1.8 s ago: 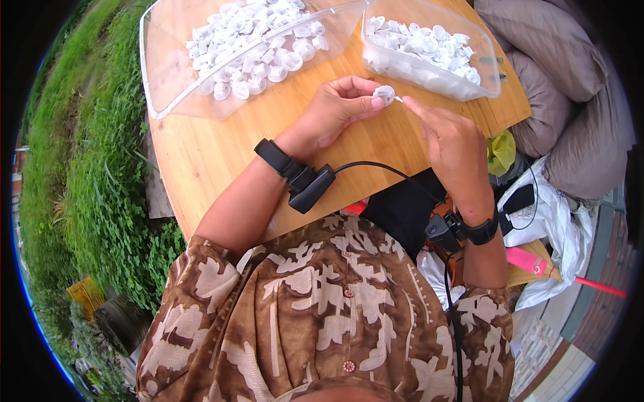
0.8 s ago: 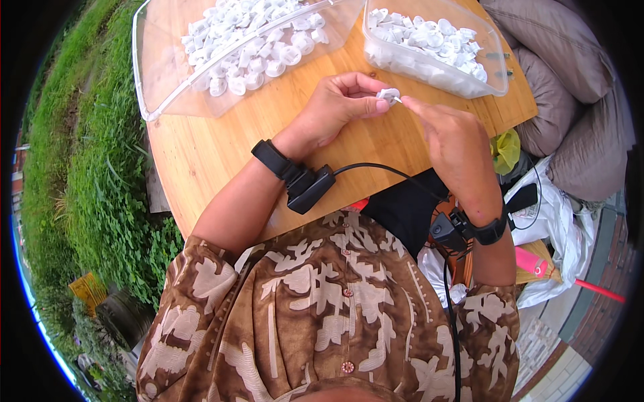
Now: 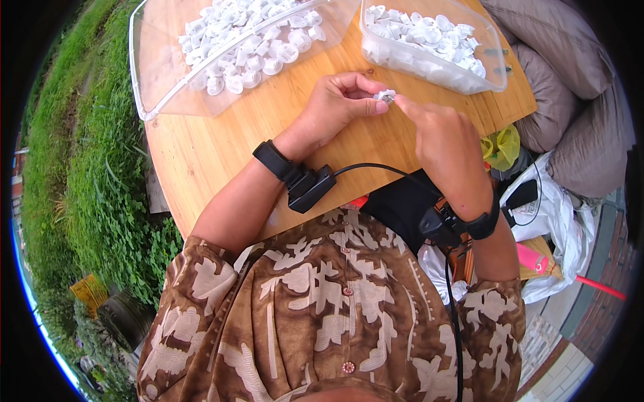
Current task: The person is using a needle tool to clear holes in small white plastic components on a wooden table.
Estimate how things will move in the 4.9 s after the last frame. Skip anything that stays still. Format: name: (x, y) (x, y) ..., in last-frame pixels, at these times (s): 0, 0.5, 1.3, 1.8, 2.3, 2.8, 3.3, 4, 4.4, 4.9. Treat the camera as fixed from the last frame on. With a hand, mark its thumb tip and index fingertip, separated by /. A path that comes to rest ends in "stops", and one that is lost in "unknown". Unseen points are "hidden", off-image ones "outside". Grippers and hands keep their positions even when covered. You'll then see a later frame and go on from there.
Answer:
left hand: (384, 106)/(385, 95) (381, 96)/(383, 84) (383, 107)/(383, 94) (379, 92)/(381, 76) (380, 98)/(383, 77) (381, 98)/(382, 79) (380, 94)/(382, 76) (380, 95)/(381, 80) (376, 89)/(382, 74) (384, 98)/(383, 74)

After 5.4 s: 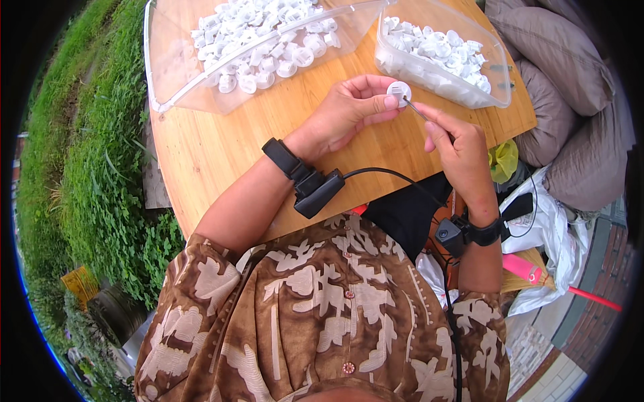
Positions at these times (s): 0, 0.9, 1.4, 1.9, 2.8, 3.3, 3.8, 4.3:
small round white plastic component: (399, 93) (416, 114) (401, 97) (400, 100) stops
thin metal needle tool: (416, 111) (440, 102) (426, 114) (417, 115) stops
left hand: (392, 98)/(397, 86) (410, 118)/(415, 103) (398, 107)/(403, 85) (400, 115)/(401, 92) stops

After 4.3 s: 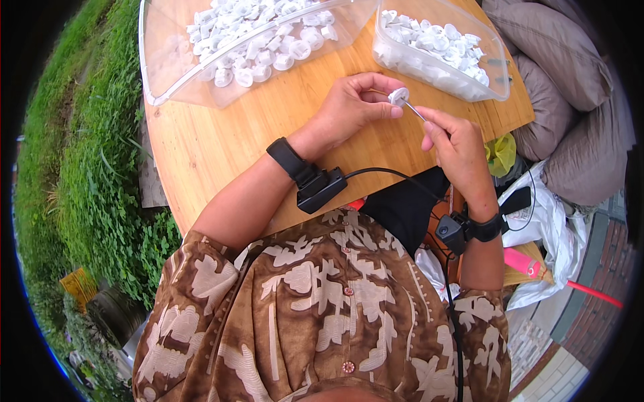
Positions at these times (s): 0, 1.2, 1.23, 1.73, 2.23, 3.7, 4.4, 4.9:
thin metal needle tool: (416, 112) (417, 112) (417, 112) (421, 108) (407, 105) stops
right hand: (432, 125)/(420, 112) (431, 125)/(420, 114) (433, 123)/(421, 111) (436, 124)/(430, 110) (432, 131)/(416, 107) (431, 129)/(415, 105) stops

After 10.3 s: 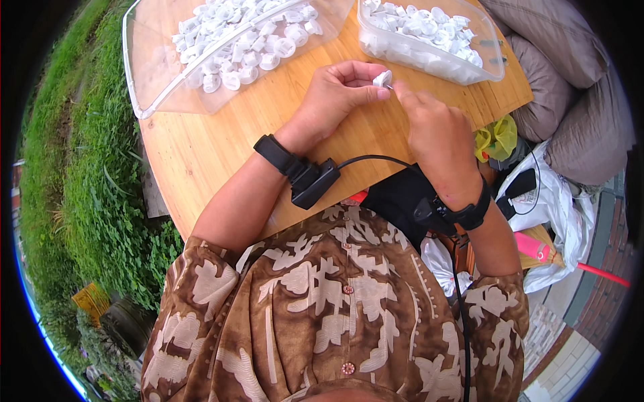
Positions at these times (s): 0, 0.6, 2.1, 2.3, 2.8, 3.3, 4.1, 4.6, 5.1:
small round white plastic component: (382, 78) (384, 77) (399, 86) (403, 87) (401, 84) (390, 73) (389, 76) (391, 81) (415, 97)
thin metal needle tool: (390, 86) (395, 85) (425, 79) (429, 79) (429, 74) (417, 73) (401, 79) (398, 84) (428, 83)
left hand: (385, 93)/(383, 73) (381, 85)/(384, 70) (389, 91)/(397, 80) (391, 90)/(399, 80) (388, 85)/(398, 74) (383, 81)/(387, 65) (381, 82)/(386, 68) (385, 88)/(389, 76) (402, 98)/(407, 76)
right hand: (416, 111)/(404, 86) (426, 109)/(406, 83) (410, 92)/(407, 83) (413, 93)/(411, 86) (411, 88)/(411, 83) (432, 99)/(418, 68) (431, 102)/(407, 75) (427, 102)/(406, 83) (419, 89)/(413, 71)

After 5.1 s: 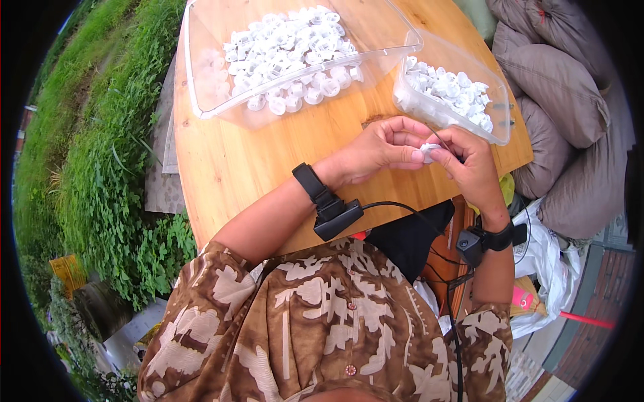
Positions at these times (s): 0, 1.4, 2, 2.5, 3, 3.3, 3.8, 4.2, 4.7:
small round white plastic component: (430, 152) (426, 133) (416, 138) (411, 130) (408, 126) (409, 124) hidden hidden hidden
thin metal needle tool: (443, 142) (442, 112) (439, 121) (441, 120) (423, 135) (420, 132) (418, 131) stops
left hand: (419, 152)/(425, 132) (409, 135)/(415, 118) (409, 140)/(412, 129) (406, 133)/(409, 122) (400, 128)/(404, 119) (400, 127)/(405, 117) unknown
right hand: (435, 146)/(432, 130) (427, 133)/(428, 124) (424, 137)/(418, 129) (421, 131)/(418, 120) (428, 146)/(421, 124) (426, 148)/(420, 127) stops

